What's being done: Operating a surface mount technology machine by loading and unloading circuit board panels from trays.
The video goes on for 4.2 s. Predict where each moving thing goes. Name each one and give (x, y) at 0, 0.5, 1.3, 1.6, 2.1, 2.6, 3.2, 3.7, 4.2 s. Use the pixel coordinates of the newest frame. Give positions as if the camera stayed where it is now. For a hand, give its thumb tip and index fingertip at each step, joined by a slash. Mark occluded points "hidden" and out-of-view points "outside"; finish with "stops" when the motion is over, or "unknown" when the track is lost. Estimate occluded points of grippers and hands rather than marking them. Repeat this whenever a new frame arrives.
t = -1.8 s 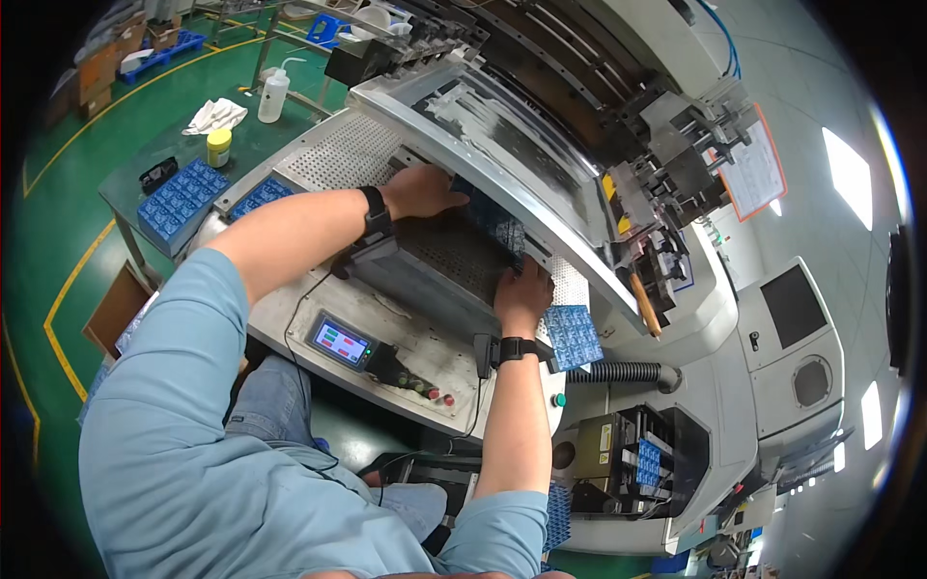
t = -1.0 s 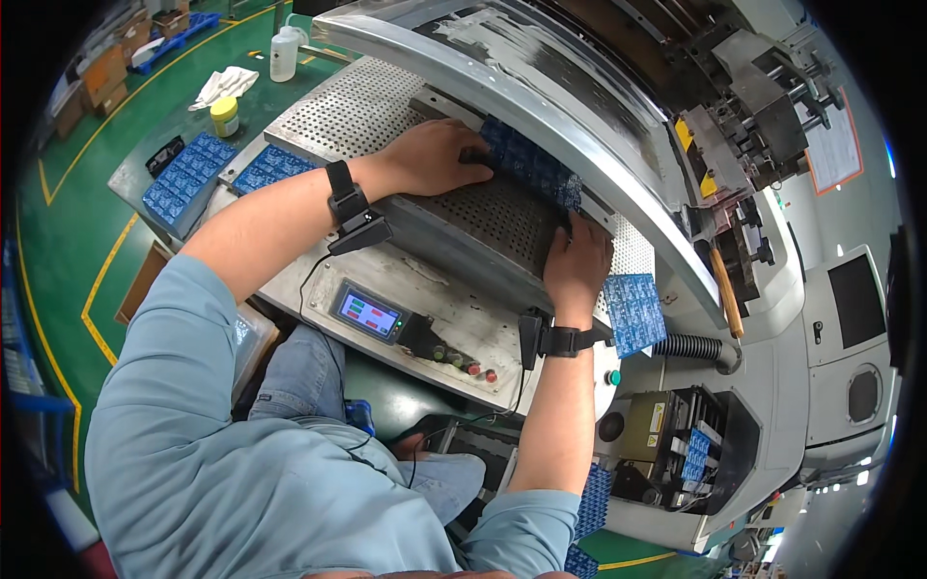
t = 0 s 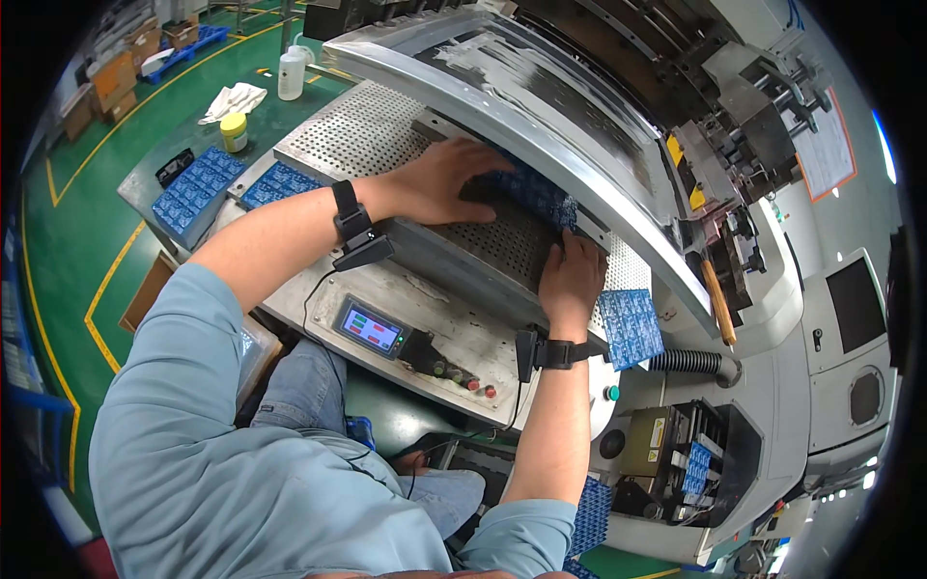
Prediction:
blue circuit board panel: (630, 327) (630, 327) (630, 327) (630, 327) (630, 327) (630, 327) (641, 360) (654, 460) outside
left hand: (490, 209)/(506, 162) (497, 232)/(514, 172) (277, 160)/(272, 146) (321, 188)/(320, 153) (328, 198)/(325, 157) (330, 196)/(330, 158) (334, 195)/(328, 158) (321, 191)/(319, 162) (285, 154)/(296, 146)
right hand: (557, 248)/(567, 230) (558, 247)/(568, 231) (578, 399)/(586, 396) (601, 386)/(608, 384) (594, 387)/(602, 385) (591, 385)/(594, 379) (630, 358)/(622, 359) (644, 494)/(640, 493) outside

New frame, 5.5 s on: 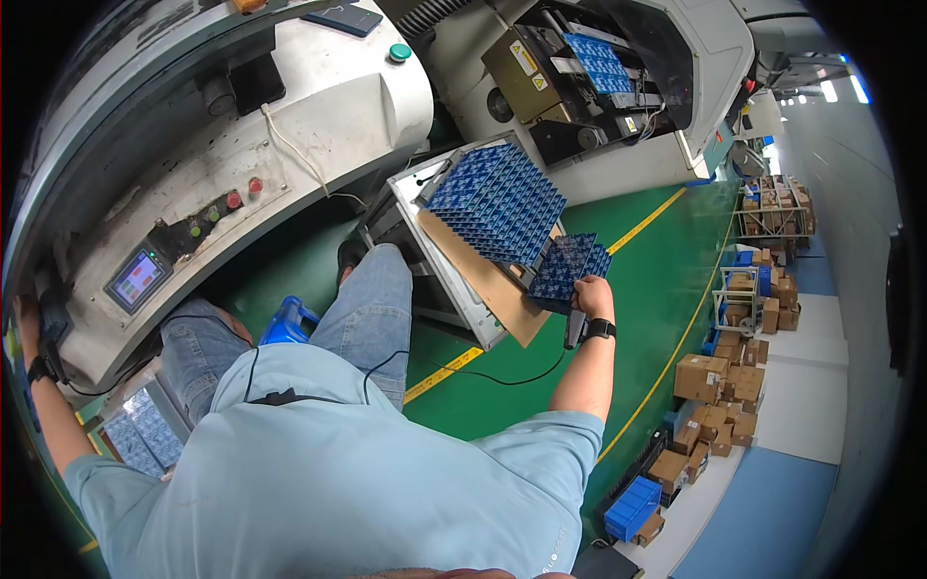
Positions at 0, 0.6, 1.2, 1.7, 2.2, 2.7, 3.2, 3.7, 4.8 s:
blue circuit board panel: (39, 336) (39, 336) (39, 336) (39, 336) (39, 336) (39, 336) (39, 336) (32, 329) (25, 350)
right hand: (577, 281)/(574, 288) (577, 282)/(580, 284) (356, 342)/(361, 325) (305, 341)/(310, 323) (241, 332)/(243, 312) (312, 314)/(313, 306) (334, 263)/(334, 259) (219, 205)/(215, 191) outside

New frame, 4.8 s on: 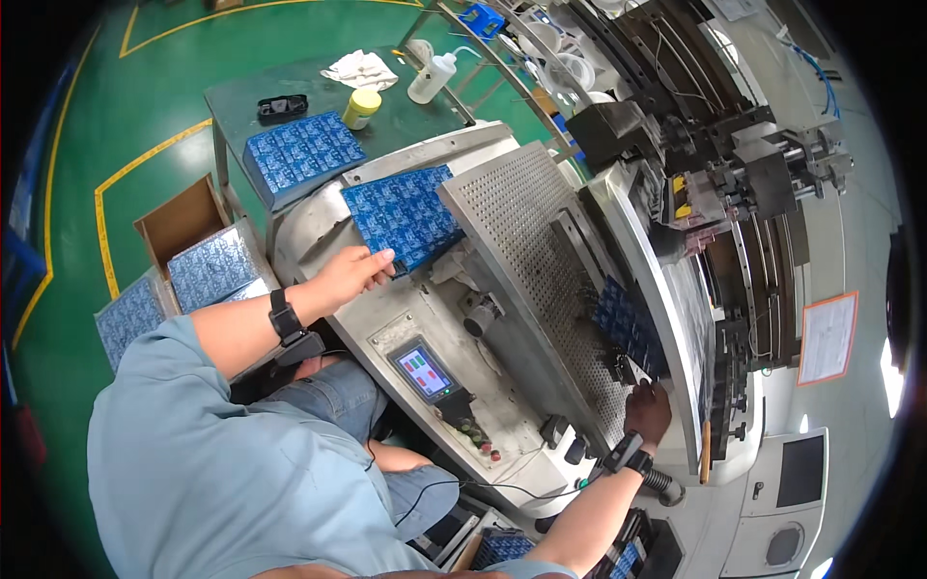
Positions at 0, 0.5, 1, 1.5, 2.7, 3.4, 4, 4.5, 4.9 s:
blue circuit board panel: (629, 327) (632, 447) (634, 458) stops
blue circuit board panel: (404, 216) (375, 149) (542, 222) (624, 326) (614, 313) (611, 310) (619, 320) (613, 309) (619, 317)
left hand: (389, 251)/(387, 274) (345, 172)/(346, 188) (469, 191)/(460, 211) (621, 287)/(604, 297) (580, 314)/(583, 286) (576, 316)/(582, 284) (568, 351)/(606, 300) (573, 351)/(607, 305) (580, 342)/(596, 308)
right hand: (650, 390)/(644, 385) (639, 485)/(634, 485) (641, 481)/(639, 477) (618, 375)/(632, 365) (607, 367)/(618, 356) (605, 368)/(616, 354) unknown

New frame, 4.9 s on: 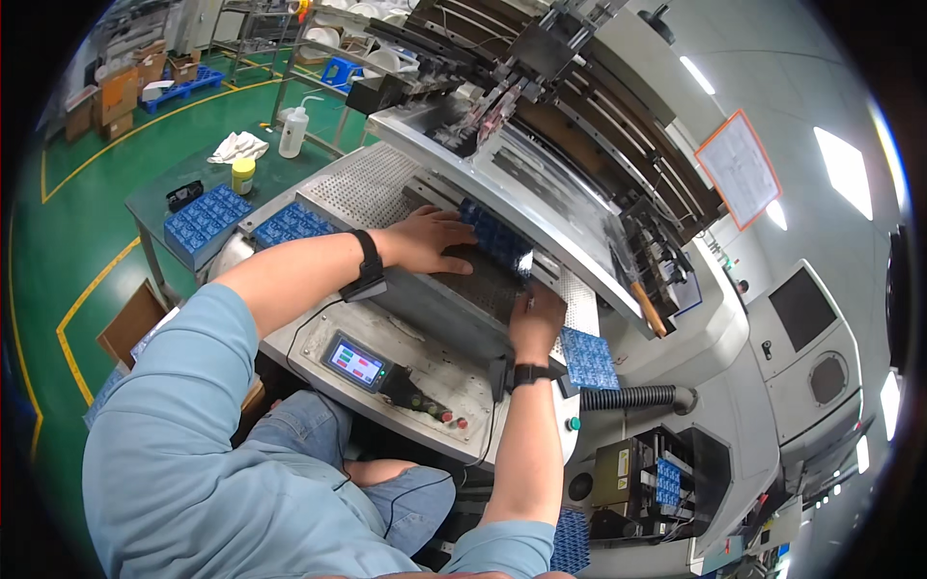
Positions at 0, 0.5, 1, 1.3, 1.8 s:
blue circuit board panel: (588, 360) (588, 360) (588, 360) (588, 360) (595, 379)
left hand: (465, 270)/(472, 240) (301, 263)/(301, 250) (327, 247)/(326, 215) (319, 248)/(325, 212) (317, 246)/(318, 211)
right hand: (527, 293)/(532, 284) (534, 430)/(543, 423) (566, 424)/(565, 427) (565, 426)/(565, 426) (585, 401)/(576, 396)

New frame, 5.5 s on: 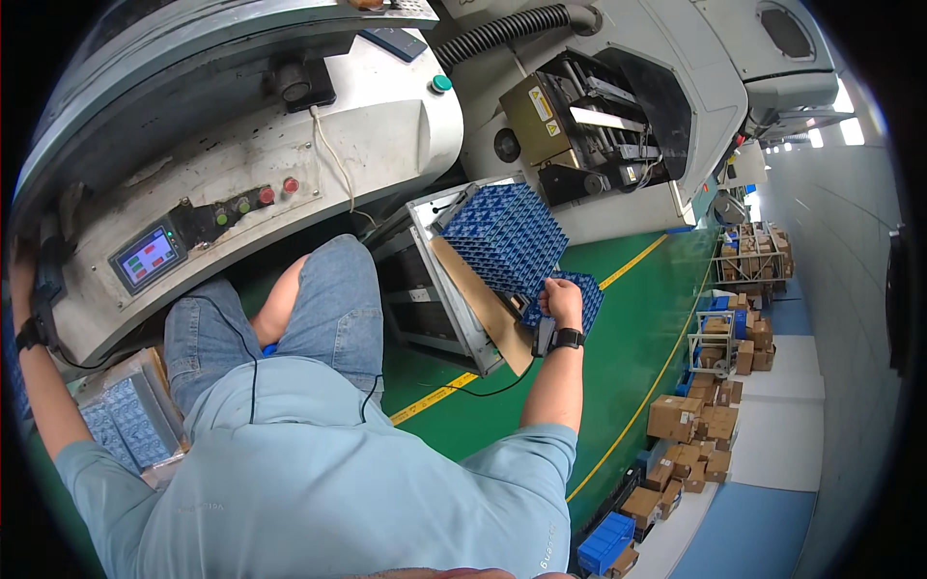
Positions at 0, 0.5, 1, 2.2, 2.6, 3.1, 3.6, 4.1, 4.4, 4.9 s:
blue circuit board panel: (542, 288) (548, 284) (664, 197) (612, 118) stops
blue circuit board panel: hidden hidden hidden (153, 6) (153, 6) (153, 6) outside outside (386, 4) outside
right hand: (548, 278)/(542, 284) (562, 282)/(558, 290) (657, 232)/(651, 229) (613, 148)/(610, 144) (590, 131)/(590, 125) outside outside outside (493, 30)/(486, 39) (504, 22)/(501, 22)

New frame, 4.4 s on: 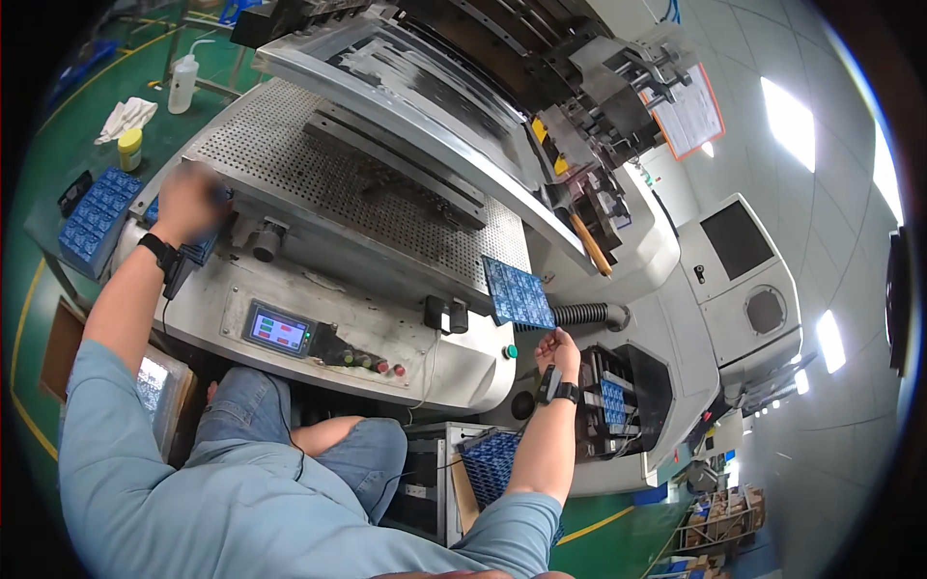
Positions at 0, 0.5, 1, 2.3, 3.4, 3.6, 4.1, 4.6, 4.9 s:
blue circuit board panel: (193, 226) (195, 210) (180, 166) (296, 105) (412, 169) (411, 168) (413, 171) (412, 170) (418, 175)
left hand: (224, 208)/(218, 172) (200, 191)/(188, 162) (161, 147)/(160, 124) (235, 97)/(242, 88) (374, 195)/(368, 166) (374, 196)/(368, 165) (383, 221)/(399, 156) (389, 225)/(398, 161) (386, 215)/(395, 162)
right hand: (559, 327)/(554, 332) (569, 325)/(566, 322) (550, 336)/(558, 321) (444, 223)/(462, 203) (436, 228)/(448, 209) (435, 229)/(447, 208) (437, 230)/(449, 210) (438, 229)/(449, 209) (438, 233)/(449, 217)

